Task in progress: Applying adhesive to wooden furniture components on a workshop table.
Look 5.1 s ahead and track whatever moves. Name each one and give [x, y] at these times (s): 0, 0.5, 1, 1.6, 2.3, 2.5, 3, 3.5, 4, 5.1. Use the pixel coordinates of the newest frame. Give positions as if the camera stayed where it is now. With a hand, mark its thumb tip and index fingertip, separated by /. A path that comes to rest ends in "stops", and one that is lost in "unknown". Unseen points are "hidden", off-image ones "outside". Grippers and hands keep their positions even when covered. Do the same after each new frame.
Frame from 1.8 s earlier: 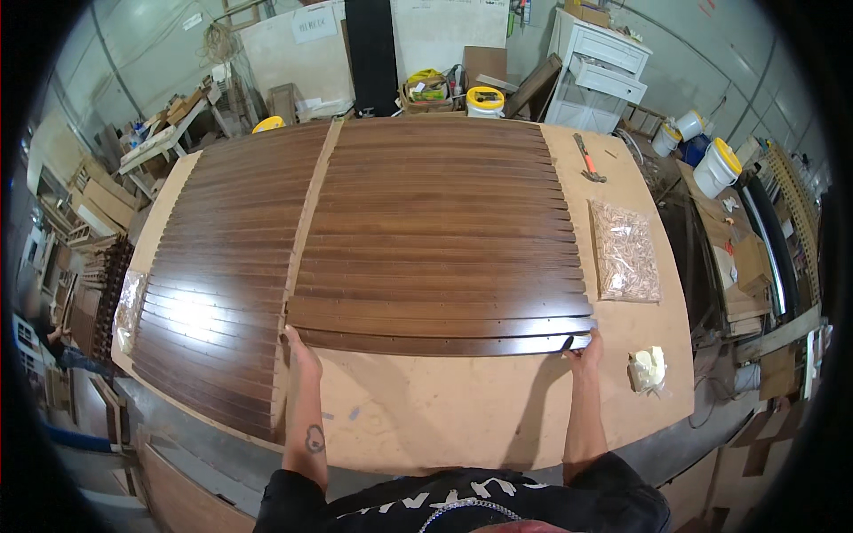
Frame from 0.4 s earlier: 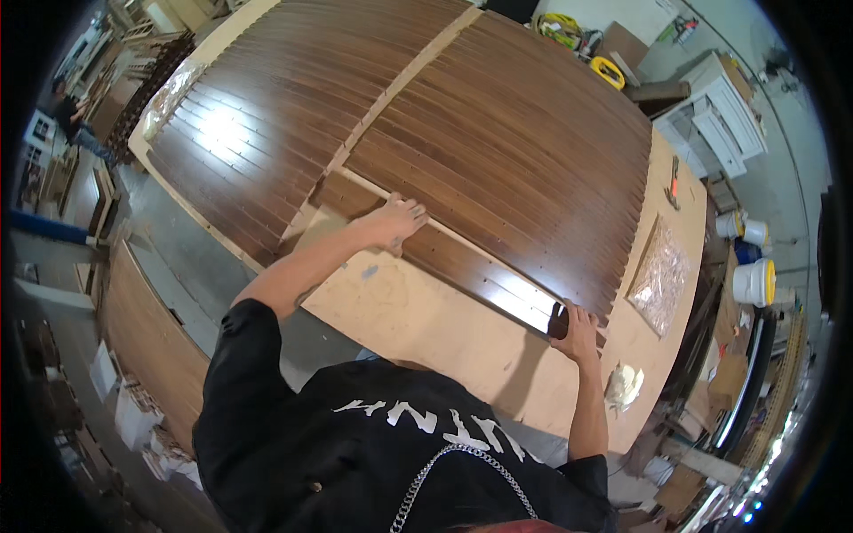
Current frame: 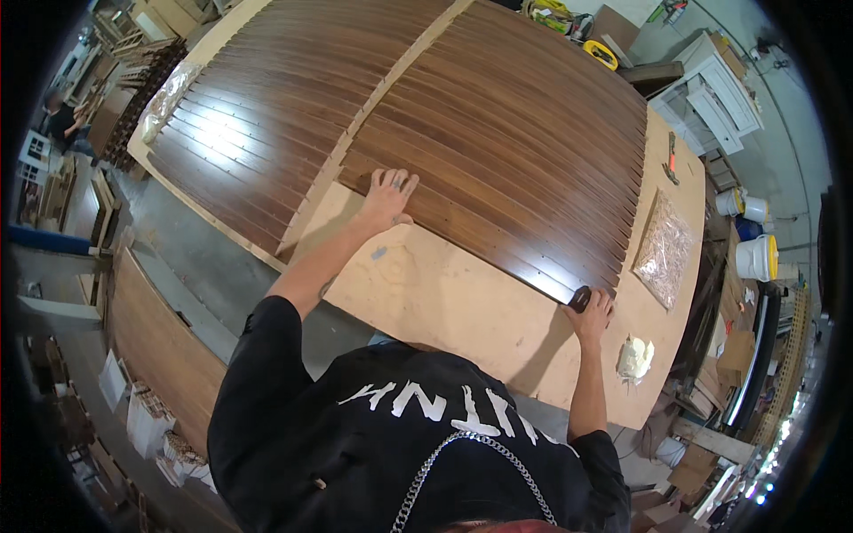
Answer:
brown wooden slats: [461, 236] [490, 251] [493, 246] [481, 247] stops
left hand: [412, 221]/[413, 176] [355, 147]/[347, 135] [373, 148]/[365, 137] [550, 431]/[555, 422] [560, 432]/[552, 427] [596, 465]/[591, 460] outside outside outside outside
right hand: [566, 310]/[593, 290] [618, 306]/[613, 303] [621, 322]/[615, 317] [514, 490]/[512, 484] [503, 516]/[497, 507] [496, 529]/[489, 519] outside outside outside outside

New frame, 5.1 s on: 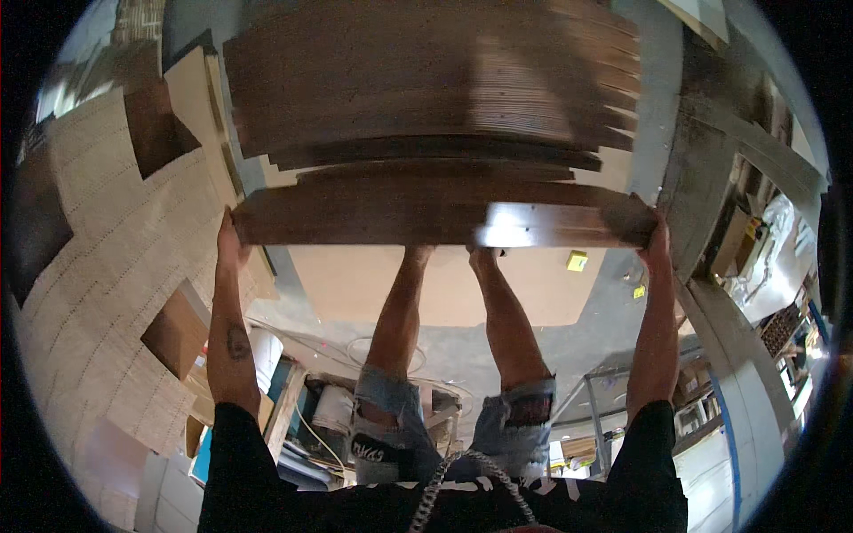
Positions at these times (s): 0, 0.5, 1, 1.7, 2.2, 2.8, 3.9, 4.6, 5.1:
stack of brown wooden slats: [446, 217] [512, 431] [554, 478] [625, 461] [671, 450] [679, 447] [677, 445] [674, 451] [681, 450]
left hand: [227, 209]/[249, 201] [160, 393]/[172, 348] [688, 439]/[661, 399] [716, 417]/[709, 413] [726, 426]/[723, 420] [707, 440]/[705, 436] [704, 436]/[703, 427] [696, 443]/[684, 454] [702, 442]/[692, 450]
right hand: [653, 209]/[634, 200] [650, 427]/[645, 415] [562, 498]/[563, 489] [556, 501]/[559, 495] [601, 490]/[604, 485] [627, 480]/[630, 476] [632, 477]/[633, 473] [657, 465]/[655, 470] [661, 465]/[658, 470]

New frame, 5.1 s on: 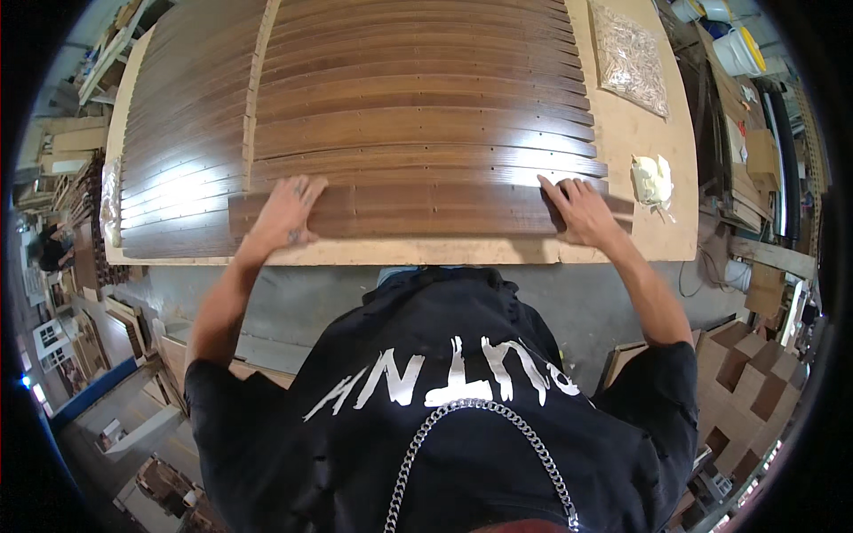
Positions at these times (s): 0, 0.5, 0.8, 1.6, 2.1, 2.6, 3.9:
stack of brown wooden slats: [429, 211] [429, 211] [427, 211] [433, 253] [455, 261] [439, 252] [697, 171]
left hand: [314, 238]/[322, 182] [330, 238]/[326, 191] [330, 235]/[320, 189] [334, 270]/[318, 226] [301, 260]/[266, 239] [264, 238]/[254, 228] [406, 283]/[396, 275]
right hand: [560, 229]/[541, 175] [546, 234]/[547, 191] [551, 233]/[553, 187] [557, 270]/[569, 235] [595, 252]/[619, 240] [590, 227]/[612, 217] [683, 179]/[701, 169]

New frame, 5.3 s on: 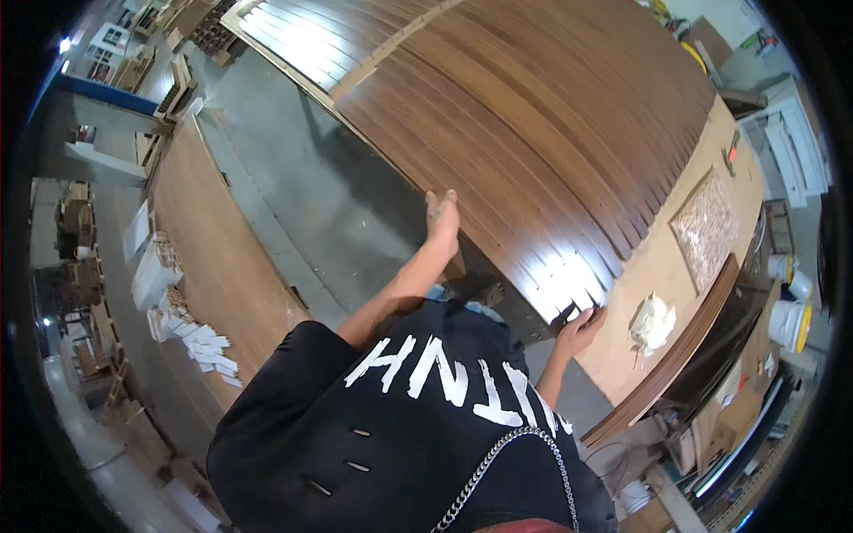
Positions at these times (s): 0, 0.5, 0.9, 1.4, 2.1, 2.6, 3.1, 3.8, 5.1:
plastic bag of cream-colored glue: [652, 324] [652, 324] [652, 324] [652, 324] [646, 319] [670, 321] [662, 328] [361, 226] [230, 48]
left hand: [452, 192]/[438, 191] [438, 169]/[423, 182] [435, 165]/[433, 172] [438, 161]/[439, 163] [419, 207]/[408, 202] [577, 268]/[581, 244] [657, 346]/[669, 306] [238, 296]/[194, 265] [157, 84]/[155, 81]
right hand: [588, 312]/[604, 309] [587, 311]/[600, 308] [586, 310]/[602, 306] [582, 305]/[601, 304] [658, 328]/[660, 331] [684, 330]/[686, 332] [705, 396]/[723, 336] [325, 261]/[357, 169] [211, 42]/[235, 10]

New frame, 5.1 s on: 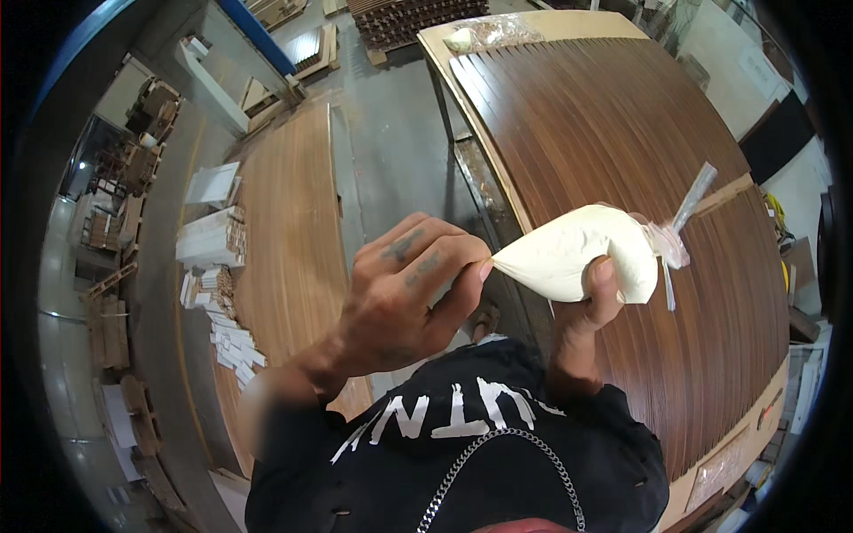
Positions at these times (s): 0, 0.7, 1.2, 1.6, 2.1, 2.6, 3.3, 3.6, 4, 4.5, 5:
plastic bag of cream-colored glue: [580, 255] [573, 89] [546, 32] [547, 36] [544, 24] [548, 21] [541, 17] outside [501, 59] [548, 241] [565, 285]
left hand: [476, 261]/[480, 258] [412, 46]/[417, 51] [423, 55]/[425, 58] [426, 55]/[432, 65] [427, 73]/[444, 87] [446, 85]/[459, 89] [381, 8]/outside [434, 11]/[432, 15] [493, 36]/[480, 42] [524, 114]/[512, 122] [628, 172]/[626, 176]
right hand: [597, 268]/[628, 211] [597, 74]/[587, 69] [566, 21]/[565, 23] [566, 25]/[569, 26] [552, 11]/[555, 13] [552, 6]/[560, 9] [547, 3]/[555, 3] outside [495, 85]/[543, 79] [549, 271]/[571, 279] [559, 306]/[580, 319]

